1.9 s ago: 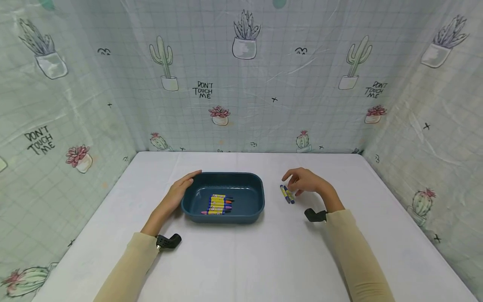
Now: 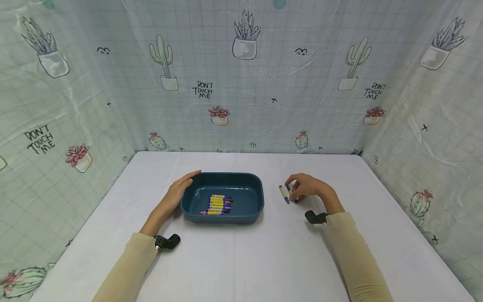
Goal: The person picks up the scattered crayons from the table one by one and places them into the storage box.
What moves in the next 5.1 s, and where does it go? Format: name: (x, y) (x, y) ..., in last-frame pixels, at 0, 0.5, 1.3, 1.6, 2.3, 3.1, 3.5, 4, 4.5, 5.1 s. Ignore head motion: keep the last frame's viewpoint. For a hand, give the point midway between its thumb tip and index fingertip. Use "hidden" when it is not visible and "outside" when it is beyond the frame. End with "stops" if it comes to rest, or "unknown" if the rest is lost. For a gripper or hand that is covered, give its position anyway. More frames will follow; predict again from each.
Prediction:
blue crayon with yellow wrapper: (291, 191) (292, 191) (292, 189) (292, 187) (291, 185) (288, 185) (284, 184) (275, 180) (253, 174) (232, 180)
right hand: (287, 193) (288, 193) (288, 189) (288, 187) (287, 184) (283, 182) (279, 182) (269, 178) (247, 173) (226, 180)

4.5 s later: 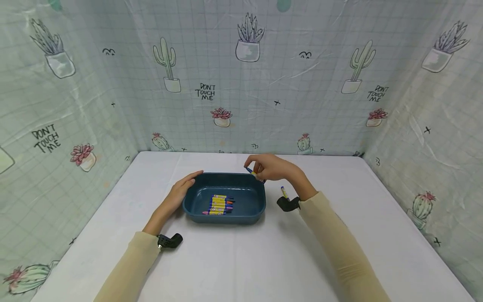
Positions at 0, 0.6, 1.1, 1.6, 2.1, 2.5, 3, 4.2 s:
blue crayon with yellow wrapper: (254, 174) (234, 181) (225, 188) (222, 192) stops
right hand: (249, 174) (227, 180) (218, 187) (217, 191) (217, 193) (217, 193) (216, 193) (233, 179)

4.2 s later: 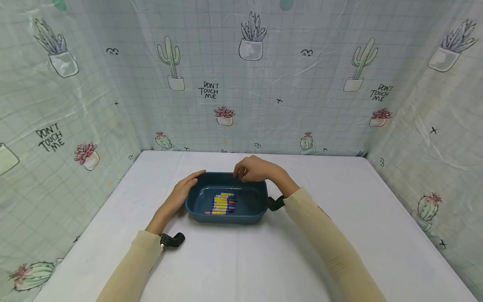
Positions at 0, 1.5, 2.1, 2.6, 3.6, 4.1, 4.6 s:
right hand: (236, 179) (283, 182) (284, 188) (284, 190) stops

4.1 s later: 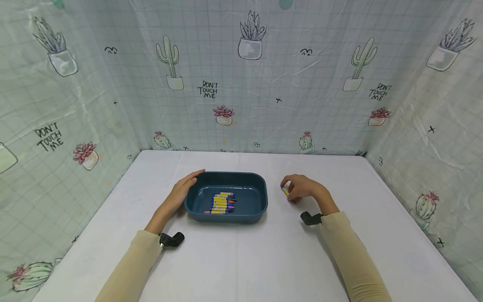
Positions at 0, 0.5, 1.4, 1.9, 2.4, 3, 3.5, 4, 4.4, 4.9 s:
dark gray crayon with yellow wrapper: (288, 194) (288, 192) (287, 190) (288, 187) (287, 185) (287, 183) (284, 179) (277, 172) (271, 168) (260, 165)
right hand: (283, 193) (283, 192) (283, 188) (283, 186) (283, 184) (282, 182) (279, 179) (273, 172) (266, 168) (253, 165)

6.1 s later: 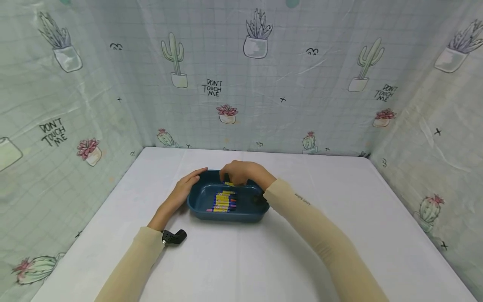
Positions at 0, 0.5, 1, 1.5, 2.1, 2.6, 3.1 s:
right hand: (226, 183) (223, 187) (222, 189) (223, 188) (224, 185) (230, 182) (254, 171)

